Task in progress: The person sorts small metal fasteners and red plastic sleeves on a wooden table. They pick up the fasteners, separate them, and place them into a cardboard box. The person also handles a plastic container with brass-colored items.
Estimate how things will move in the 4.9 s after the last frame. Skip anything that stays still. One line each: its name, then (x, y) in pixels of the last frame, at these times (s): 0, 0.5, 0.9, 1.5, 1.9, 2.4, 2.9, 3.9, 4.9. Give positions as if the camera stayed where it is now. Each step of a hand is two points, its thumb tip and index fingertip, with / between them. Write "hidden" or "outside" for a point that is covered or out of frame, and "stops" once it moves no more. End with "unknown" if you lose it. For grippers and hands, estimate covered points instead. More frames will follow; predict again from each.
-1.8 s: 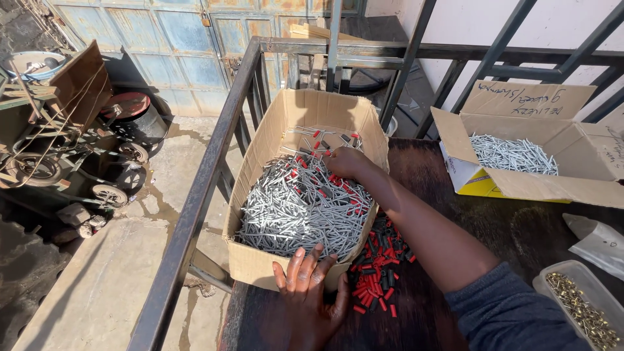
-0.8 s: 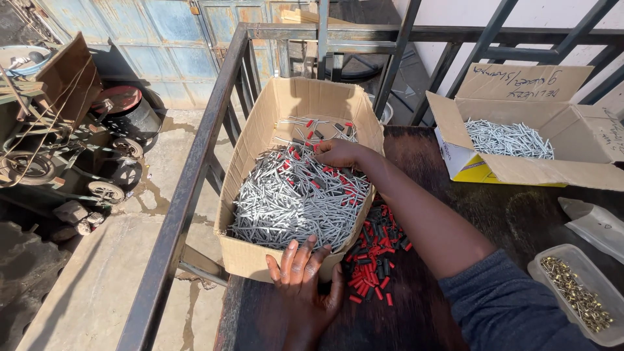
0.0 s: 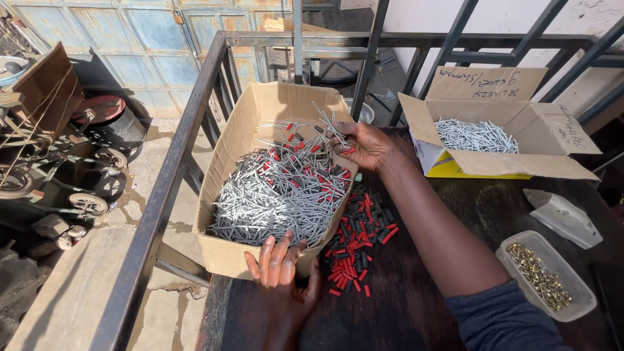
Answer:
bunch of white wire pieces: (333, 133) (451, 243) (444, 268) stops
left hand: (313, 259)/(306, 245) (317, 258)/(304, 245) (321, 259)/(305, 242) (322, 257)/(311, 246) (404, 326)/(419, 307) (428, 332)/(427, 289) (428, 325)/(425, 280) (433, 317)/(418, 271) (449, 330)/(418, 271)
right hand: (334, 127)/(326, 124) (457, 242)/(458, 242) (471, 285)/(456, 255) (391, 174)/(378, 166) (308, 157)/(310, 159) (297, 161)/(309, 163) (304, 168)/(309, 166) (411, 194)/(408, 184) (501, 307)/(490, 280)

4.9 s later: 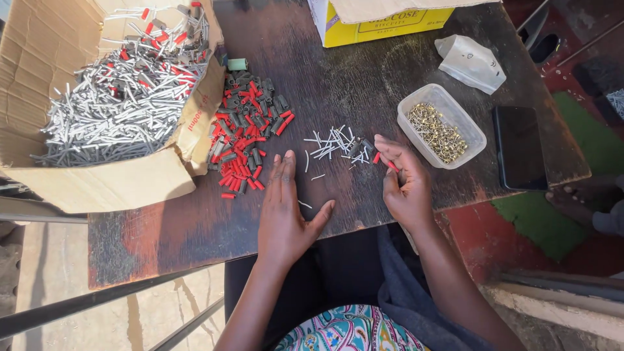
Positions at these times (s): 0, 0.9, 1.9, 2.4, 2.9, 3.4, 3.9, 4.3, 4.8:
dark grey plastic sleeves: (357, 149) (357, 149) (357, 153) (358, 155) (361, 153) (343, 173) (391, 153) (385, 155) (348, 155)
left hand: (333, 205)/(292, 153) (311, 205)/(295, 173) (309, 205)/(301, 200) (309, 204)/(304, 201) (350, 198)/(312, 156) (353, 202)/(314, 151) (355, 196)/(313, 154) (355, 196)/(314, 157) (352, 201)/(313, 160)
right hand: (390, 171)/(376, 146) (378, 157)/(381, 155) (304, 155)/(296, 147) (359, 162)/(353, 149) (358, 156)/(353, 146) (332, 178)/(334, 168) (386, 150)/(388, 146) (369, 155)/(369, 146) (354, 145)/(342, 129)

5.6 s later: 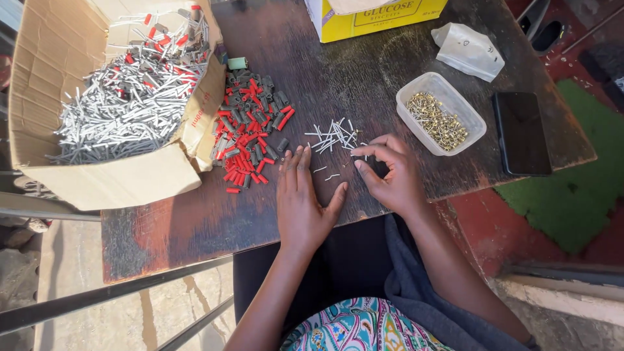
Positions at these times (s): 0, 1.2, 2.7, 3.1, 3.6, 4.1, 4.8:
left hand: (347, 188)/(308, 149) (275, 160)/(276, 155) (288, 180)/(289, 180) (290, 177)/(287, 181) (279, 176)/(278, 179) (277, 176)/(278, 175) (288, 181)/(290, 183)
right hand: (358, 161)/(353, 147) (383, 139)/(384, 137) (363, 136)/(359, 130) (366, 131)/(363, 128) (377, 134)/(371, 128) (384, 128)/(379, 125) (352, 153)/(348, 154)

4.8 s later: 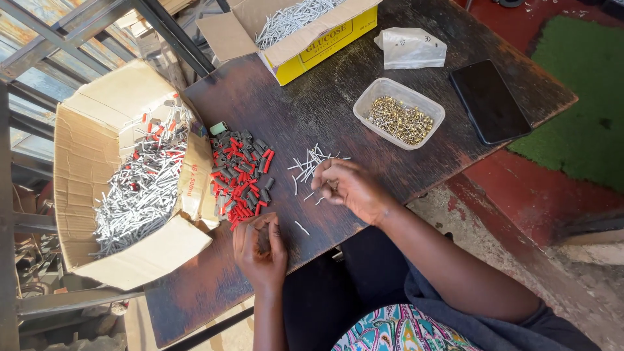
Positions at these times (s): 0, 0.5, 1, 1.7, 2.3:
left hand: (271, 219)/(274, 219) (299, 221)/(282, 201) (300, 171)/(297, 161) (301, 161)/(298, 161) (316, 163)/(310, 157)
right hand: (324, 176)/(320, 178) (303, 172)/(296, 194) (352, 127)/(348, 124) (339, 154)/(343, 153) (341, 157)/(339, 156)

